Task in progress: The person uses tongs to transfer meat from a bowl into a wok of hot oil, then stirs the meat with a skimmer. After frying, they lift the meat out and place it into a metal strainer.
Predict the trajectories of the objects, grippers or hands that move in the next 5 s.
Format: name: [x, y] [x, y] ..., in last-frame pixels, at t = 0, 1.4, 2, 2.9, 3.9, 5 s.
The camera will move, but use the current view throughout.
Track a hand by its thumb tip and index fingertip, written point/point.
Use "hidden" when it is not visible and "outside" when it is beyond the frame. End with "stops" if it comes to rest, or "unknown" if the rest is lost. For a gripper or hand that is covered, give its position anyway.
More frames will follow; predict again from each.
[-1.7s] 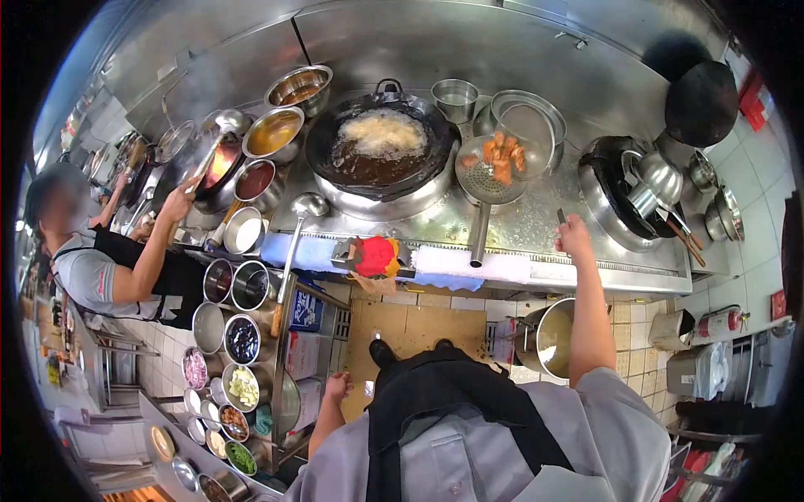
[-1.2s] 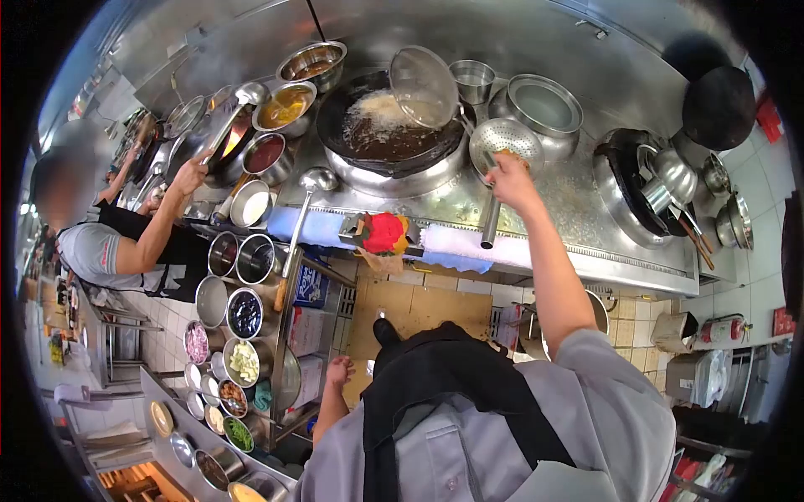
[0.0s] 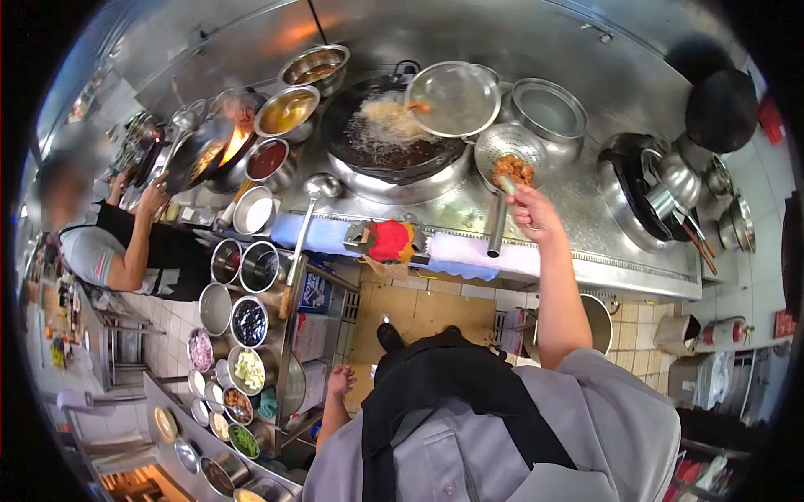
wire mesh skimmer: [454, 99] [398, 113] [396, 122] [419, 76] [384, 104] [395, 126]
pale battered meat pieces: [387, 118] [376, 124] [374, 144] [391, 137] [391, 137] [369, 139]
left hand: [348, 367]/[348, 368] [349, 397]/[351, 398] [342, 376]/[344, 376] [345, 380]/[347, 381] [353, 364]/[355, 365] [356, 359]/[357, 360]
right hand: [516, 195]/[514, 190] [445, 162]/[445, 162] [471, 173]/[469, 173] [493, 154]/[489, 144] [457, 189]/[452, 179] [445, 174]/[445, 170]

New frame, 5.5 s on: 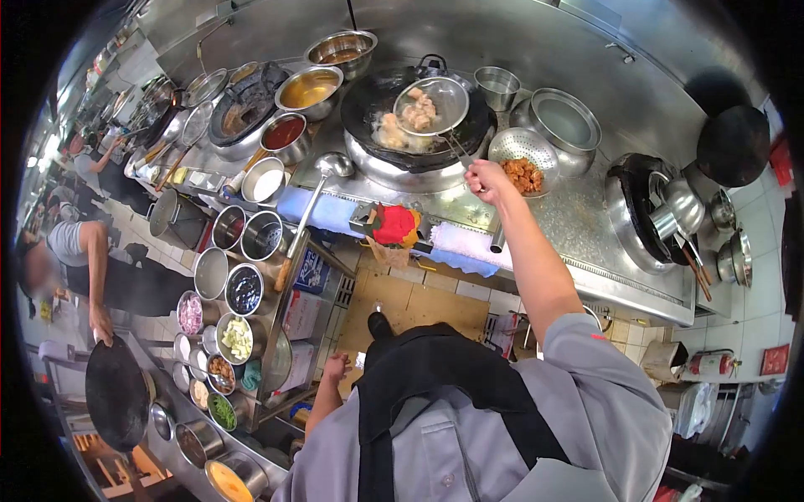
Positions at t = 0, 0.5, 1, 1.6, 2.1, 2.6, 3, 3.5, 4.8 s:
wire mesh skimmer: [432, 107] [444, 99] [463, 83] [434, 72] [424, 88] [469, 86] [424, 115] [443, 104] [433, 79]
right hand: [470, 169]/[472, 162] [482, 163]/[487, 152] [487, 152]/[490, 139] [493, 150]/[492, 144] [499, 172]/[493, 166] [501, 161]/[502, 155] [452, 167]/[452, 165] [468, 168]/[472, 160] [485, 162]/[484, 156]

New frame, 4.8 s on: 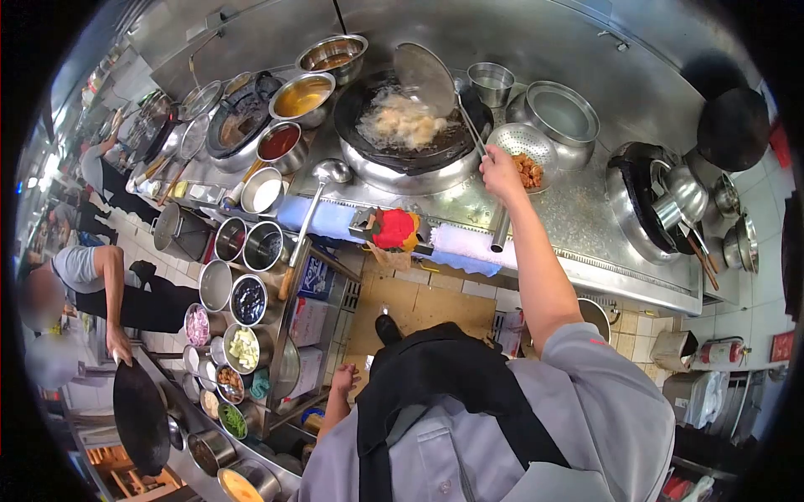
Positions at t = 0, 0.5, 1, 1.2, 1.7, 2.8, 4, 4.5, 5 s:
wire mesh skimmer: [425, 79] [404, 108] [408, 117] [408, 117] [408, 117] [409, 126] [413, 136] stops
perforated metal strainer with handle: [521, 157] [521, 157] [521, 157] [521, 157] [521, 157] [530, 145] [454, 58] [526, 153] [520, 161]
browned fried meat pieces: [526, 171] [526, 171] [526, 171] [526, 171] [526, 171] [530, 158] [408, 102] stops
left hand: [352, 363]/[354, 365] [354, 351]/[355, 353] [361, 366]/[360, 367] [366, 345]/[365, 346] [396, 332]/[394, 336] [429, 215]/[434, 208] [325, 394]/[329, 396] [351, 353]/[352, 355] [364, 335]/[365, 334]
right hand: [480, 161]/[479, 155] [430, 187]/[435, 166] [458, 340]/[460, 338] [493, 340]/[497, 339] [482, 323]/[477, 327] [518, 212]/[520, 217] [470, 123]/[475, 122] [530, 215]/[532, 220] [522, 238]/[511, 245]

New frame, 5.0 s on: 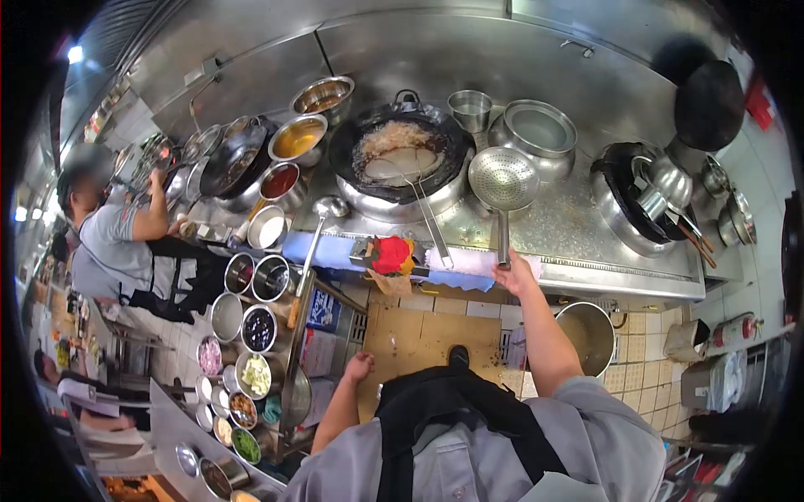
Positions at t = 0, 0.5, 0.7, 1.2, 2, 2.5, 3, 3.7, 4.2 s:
left hand: [371, 356]/[372, 356] [335, 414]/[336, 413] [327, 421]/[327, 417] [347, 412]/[345, 420] [339, 407]/[338, 405] [335, 428]/[337, 429] [332, 418]/[330, 423] [372, 365]/[375, 363] [373, 286]/[372, 290]
right hand: [510, 249]/[501, 257] [456, 420]/[460, 418] [434, 419]/[439, 422] [449, 425]/[450, 428] [456, 440]/[454, 443] [433, 427]/[434, 431] [451, 443]/[451, 448] [474, 444]/[472, 444] [432, 480]/[426, 482]

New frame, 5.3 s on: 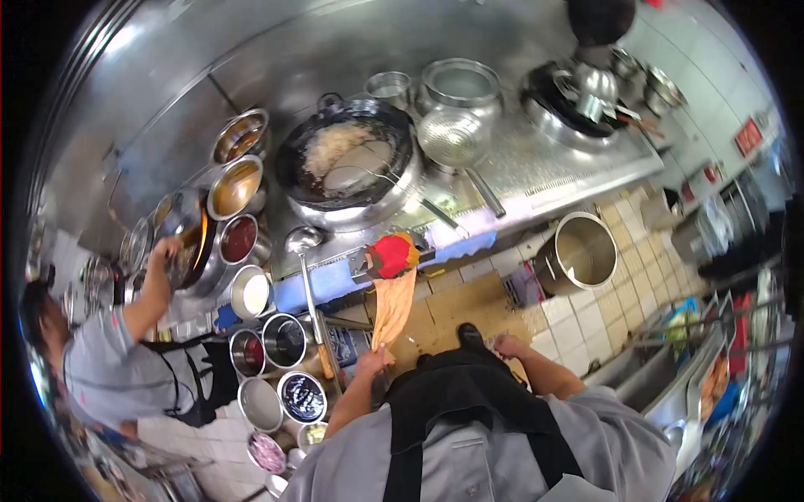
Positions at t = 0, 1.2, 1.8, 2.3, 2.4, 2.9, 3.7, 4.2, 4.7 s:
orange-brown cloth: [392, 309] [410, 283] stops
left hand: [385, 349]/[379, 356] [412, 391]/[414, 387] [423, 391]/[424, 388] [420, 386]/[422, 382] [422, 387]/[423, 383] [422, 384]/[423, 382] [429, 373]/[430, 371] [426, 377]/[428, 375] [432, 386]/[432, 384]
right hand: [496, 344]/[498, 349] [449, 192]/[438, 179] [443, 132]/[437, 131] [450, 209]/[439, 192] [448, 227]/[439, 205] [437, 227]/[434, 208] [532, 318]/[537, 314] [512, 306]/[516, 307] [517, 294]/[520, 296]

